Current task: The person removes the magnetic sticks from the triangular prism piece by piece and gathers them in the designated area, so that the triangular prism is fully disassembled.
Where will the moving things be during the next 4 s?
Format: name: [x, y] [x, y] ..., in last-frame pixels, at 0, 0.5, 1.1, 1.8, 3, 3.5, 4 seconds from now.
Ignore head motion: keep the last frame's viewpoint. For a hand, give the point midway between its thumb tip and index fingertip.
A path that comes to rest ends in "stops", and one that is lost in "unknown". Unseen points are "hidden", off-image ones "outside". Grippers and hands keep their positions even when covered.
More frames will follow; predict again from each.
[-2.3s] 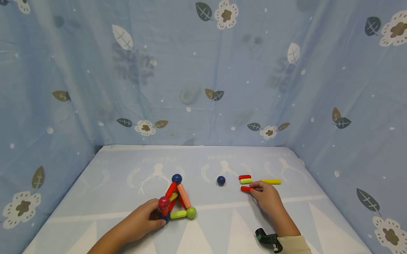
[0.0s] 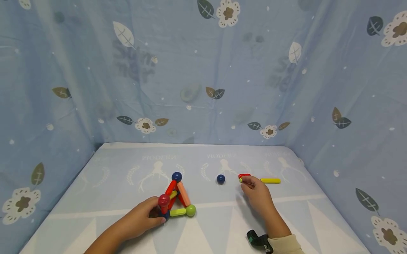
long peach magnetic stick: [184, 194] [184, 194] [183, 193] [183, 193] [190, 185] [190, 191] [202, 186]
right hand: [239, 182] [209, 190] [182, 198] [179, 203] [191, 186] [190, 192] [203, 185]

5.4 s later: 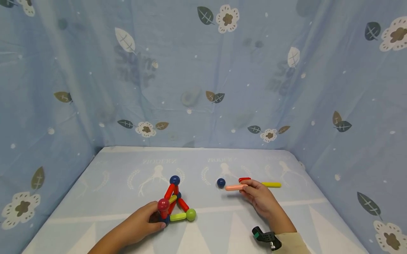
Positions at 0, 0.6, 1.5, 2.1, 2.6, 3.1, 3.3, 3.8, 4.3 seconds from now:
long peach magnetic stick: [237, 188] [239, 185] [264, 178] [276, 179] [275, 178] [271, 179] [270, 179] [269, 180] [266, 180]
right hand: [239, 185] [241, 183] [271, 176] [283, 179] [282, 177] [279, 179] [278, 180] [280, 180] [261, 176]

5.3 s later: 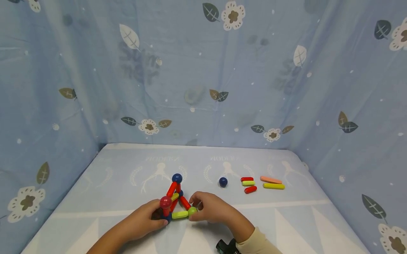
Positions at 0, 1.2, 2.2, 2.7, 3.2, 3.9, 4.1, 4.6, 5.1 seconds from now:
green magnetic ball: [193, 212] [197, 199] [200, 202] [202, 200] [209, 189] [219, 172] [218, 172] [216, 180] [216, 181]
short lime green magnetic stick: [180, 214] [187, 209] [190, 211] stops
square frame of magnetic sticks and balls: [172, 199] [168, 205] stops
left hand: [168, 217] [157, 207] stops
right hand: [188, 213] [188, 202] [191, 204] [193, 202] [201, 190] [214, 171] [214, 171] [212, 180] [212, 180]

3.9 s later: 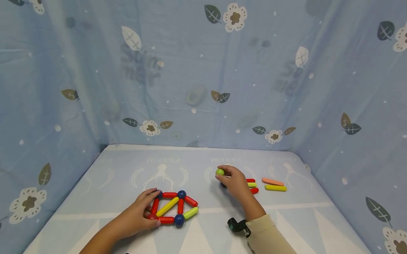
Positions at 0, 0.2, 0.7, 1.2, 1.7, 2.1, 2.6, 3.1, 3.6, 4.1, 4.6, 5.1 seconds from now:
green magnetic ball: [220, 174] [220, 174] [218, 182] stops
right hand: [215, 172] [215, 173] [213, 181] [213, 182] [220, 185] [219, 183] [198, 192] [192, 212] [192, 219] [193, 219] [189, 219] [190, 224]

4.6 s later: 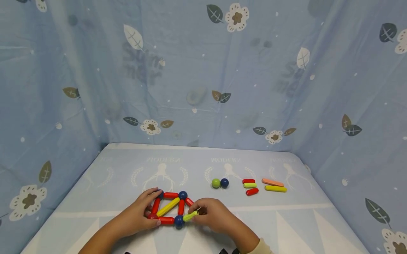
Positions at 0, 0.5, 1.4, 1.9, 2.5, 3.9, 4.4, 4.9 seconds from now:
short lime green magnetic stick: [190, 216] [192, 218] [200, 216] [218, 209] [236, 205] [255, 197] stops
right hand: [188, 218] [189, 223] [197, 217] [215, 211] [233, 206] [254, 197] stops

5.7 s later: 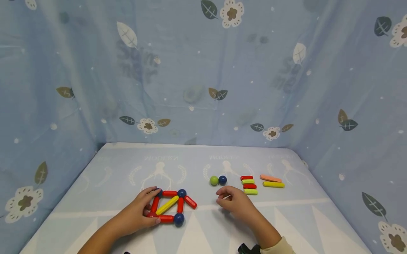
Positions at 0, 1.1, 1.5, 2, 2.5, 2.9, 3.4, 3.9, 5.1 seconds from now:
short red magnetic stick: [191, 202] [190, 201] [193, 194] [193, 192] [194, 197] [194, 197] [198, 195] [206, 192] [241, 192]
right hand: [215, 199] [188, 205] [190, 195] [188, 194] [189, 197] [190, 198] [194, 196] [203, 193] [239, 192]

